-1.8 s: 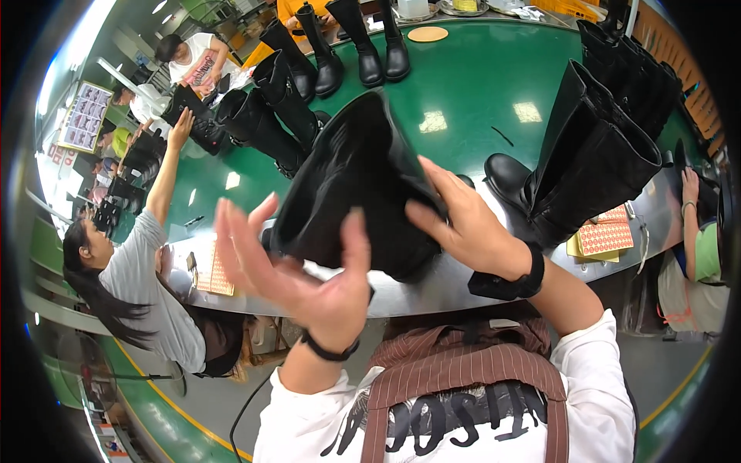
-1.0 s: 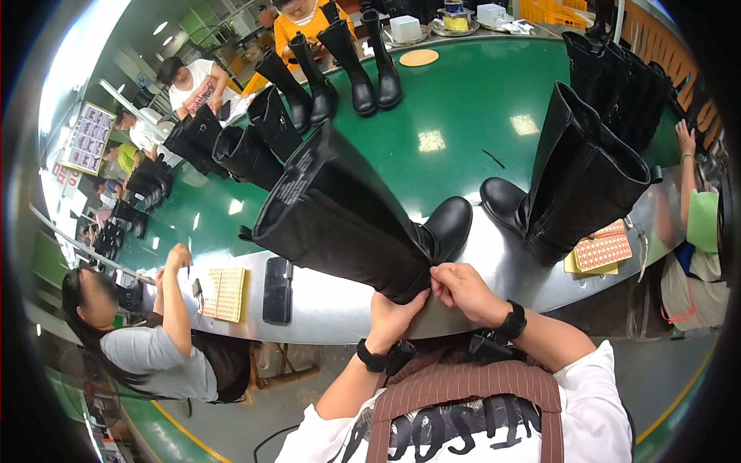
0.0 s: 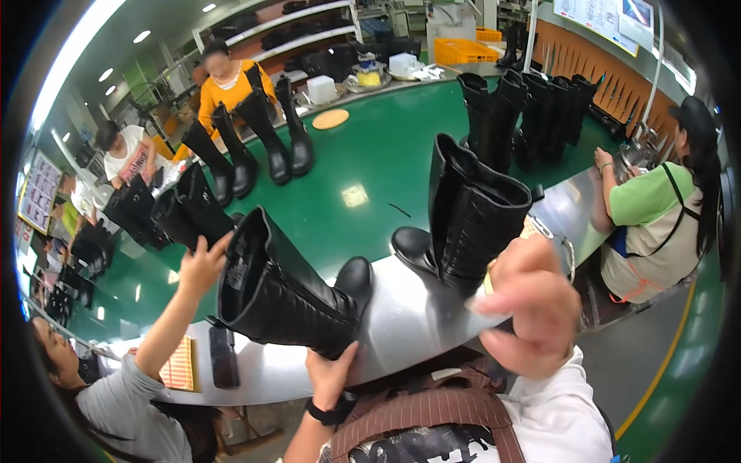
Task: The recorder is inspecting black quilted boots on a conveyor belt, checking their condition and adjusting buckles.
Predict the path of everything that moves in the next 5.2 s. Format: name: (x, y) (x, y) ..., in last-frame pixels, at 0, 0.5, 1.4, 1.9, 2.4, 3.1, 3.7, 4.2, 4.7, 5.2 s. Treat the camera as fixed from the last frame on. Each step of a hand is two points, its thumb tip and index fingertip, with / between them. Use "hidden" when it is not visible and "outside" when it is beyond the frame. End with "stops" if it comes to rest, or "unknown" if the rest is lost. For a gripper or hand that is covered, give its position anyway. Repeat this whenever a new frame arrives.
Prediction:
black quilted tall boot (left foot): (295, 295) (269, 308) (258, 301) (258, 301) (258, 301) (258, 301) (260, 289) (269, 312) (268, 310) (308, 309)
black quilted tall boot (right foot): (465, 220) (465, 220) (470, 225) (459, 224) (465, 217) (448, 225) (397, 230) (402, 251) (404, 250) (368, 281)
left hand: (353, 343)/(334, 332) (326, 342)/(306, 337) (439, 261)/(414, 214) (415, 285)/(392, 252) (437, 293)/(438, 303) (433, 230)/(449, 251) (325, 339)/(303, 323) (310, 317)/(326, 299) (317, 323)/(331, 302) (324, 344)/(328, 331)
right hand: (484, 327)/(475, 300) (513, 425)/(552, 450) (548, 250)/(539, 244) (480, 251)/(547, 172) (451, 297)/(451, 279) (445, 303)/(443, 277) (383, 308)/(387, 286) (391, 293)/(375, 282) (394, 294)/(370, 290) (395, 268)/(389, 221)

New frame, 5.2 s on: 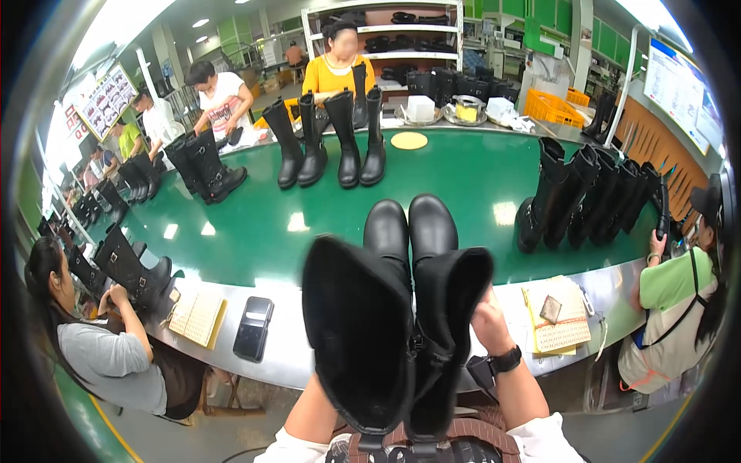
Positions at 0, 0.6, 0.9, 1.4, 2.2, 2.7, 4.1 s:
black quilted tall boot (left foot): (368, 313) (389, 320) (400, 213) (388, 204) (384, 200) stops
black quilted tall boot (right foot): (442, 307) (449, 321) (461, 221) (445, 200) (447, 197) (446, 195) (453, 194)
left hand: (365, 349)/(373, 338) (383, 273)/(404, 268) (373, 268)/(400, 263) (365, 266)/(386, 256) (365, 269)/(381, 258) (365, 265)/(376, 255) (368, 271)/(372, 257)
right hand: (469, 304)/(474, 259) (465, 273)/(446, 260) (467, 267)/(444, 265) (477, 262)/(457, 256) (477, 265)/(459, 257) stops

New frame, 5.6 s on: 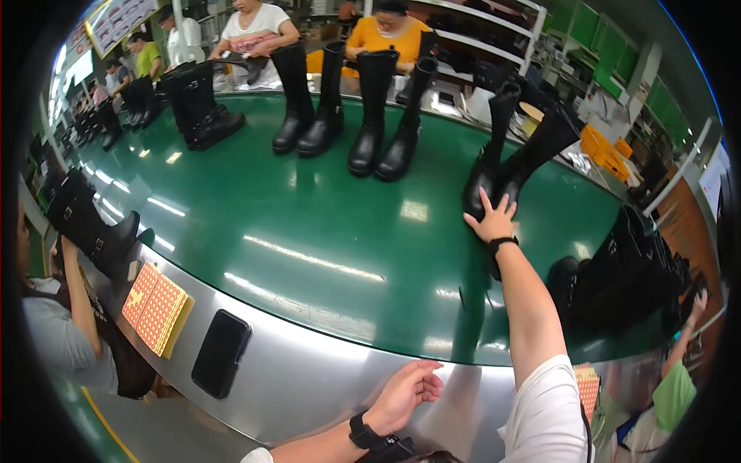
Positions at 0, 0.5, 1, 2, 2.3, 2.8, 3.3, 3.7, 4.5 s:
black quilted tall boot (left foot): (530, 156) (514, 166) stops
black quilted tall boot (right foot): (489, 150) (490, 154) (490, 154) (490, 236) (524, 332) (523, 369) (524, 378) (531, 377) (495, 343)
left hand: (427, 367)/(439, 368) (426, 359)/(437, 360) (428, 355)/(439, 357) (421, 343)/(424, 331) (442, 362)/(437, 313) (459, 387)/(456, 335) (445, 391)/(459, 342) (444, 384)/(453, 334) (454, 371)/(451, 355)
right hand: (466, 219)/(484, 190) (457, 324)/(464, 291) (472, 301)/(474, 291) (508, 302)/(498, 322) (527, 412)/(503, 424) (512, 438)/(489, 447) (507, 444)/(486, 454) (514, 445)/(493, 459) (474, 406)/(486, 398)

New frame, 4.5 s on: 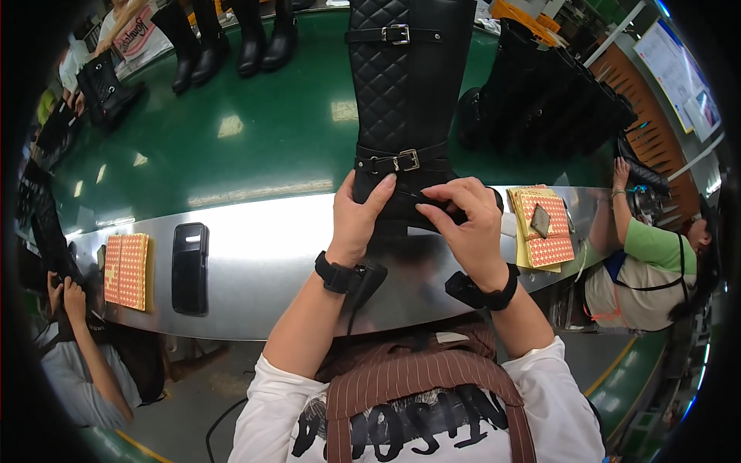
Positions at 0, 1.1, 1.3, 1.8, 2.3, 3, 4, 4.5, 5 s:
small metal thread snips: (568, 215) (568, 215) (568, 215) (568, 215) (568, 215) (569, 213) (460, 212) (454, 205) (453, 204)
left hand: (390, 178)/(386, 170) (395, 185)/(379, 182) (392, 183)/(380, 176) (391, 183)/(376, 184) (384, 180)/(371, 177) (375, 184)/(361, 171) (392, 187)/(376, 174) (390, 187)/(374, 175) (385, 182)/(373, 175)
right hand: (425, 209)/(433, 195) (423, 200)/(428, 195) (449, 189)/(452, 193) (418, 200)/(424, 192) (414, 214)/(419, 209) (570, 210)/(574, 208) (442, 227)/(453, 230) (434, 220)/(446, 230) (434, 221)/(446, 228)

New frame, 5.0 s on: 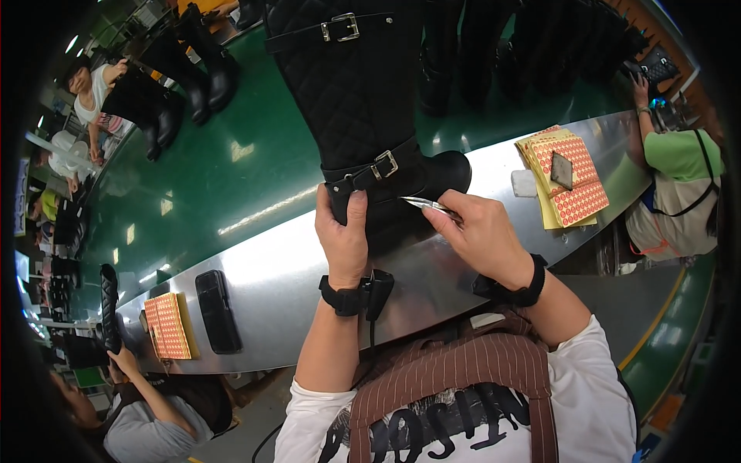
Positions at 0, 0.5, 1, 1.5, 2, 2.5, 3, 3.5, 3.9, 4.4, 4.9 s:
black quilted tall boot (right foot): (365, 122) (374, 120) (387, 128) (387, 129) (375, 146) (356, 162) (329, 168) (330, 186) (336, 179) (340, 171) (325, 204)
small metal thread snips: (428, 205) (430, 209) (436, 209) (432, 209) (430, 211) (432, 214) (434, 207) (431, 214) (428, 213) (437, 206) (428, 220)
left hand: (363, 187)/(352, 180) (340, 188)/(348, 179) (342, 189)/(348, 179) (344, 190)/(349, 178) (348, 190)/(353, 180) (351, 192)/(353, 184) (352, 190)/(356, 186) (352, 191)/(354, 183) (353, 191)/(355, 184) (356, 192)/(357, 190) (355, 195)/(357, 195)
right hand: (430, 213)/(449, 215) (429, 221)/(450, 226) (435, 217)/(456, 224) (434, 217)/(451, 221) (432, 221)/(448, 225) (437, 220)/(456, 229) (440, 216)/(460, 224) (439, 221)/(461, 230) (437, 219)/(458, 229) (443, 214)/(463, 225) (438, 224)/(460, 232)

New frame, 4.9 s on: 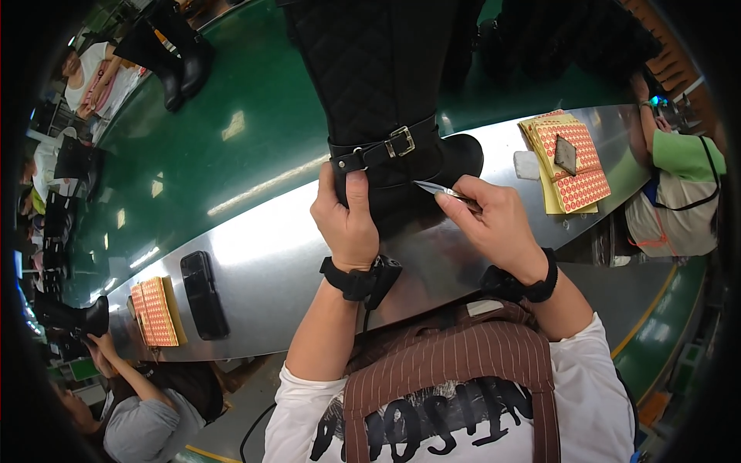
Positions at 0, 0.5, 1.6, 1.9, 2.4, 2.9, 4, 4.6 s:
black quilted tall boot (left foot): hidden hidden outside outside outside outside (297, 118) (163, 303)
black quilted tall boot (right foot): (382, 102) (364, 51) (44, 165) (167, 15) outside stops
small metal thread snips: (441, 191) (579, 129) hidden hidden hidden hidden hidden (618, 131)
left hand: (355, 165)/(356, 166) (341, 157)/(342, 150) (176, 241)/(181, 230) (215, 224)/(220, 222) (227, 227)/(233, 227) (228, 226)/(234, 227) (338, 157)/(294, 145) (296, 205)/(344, 187)
right hand: (444, 199)/(465, 209) (580, 144)/(591, 147) (297, 110)/(293, 135) (251, 36)/(252, 49) (265, 35)/(267, 48) (303, 27)/(310, 37) (573, 130)/(573, 130) (621, 145)/(621, 141)

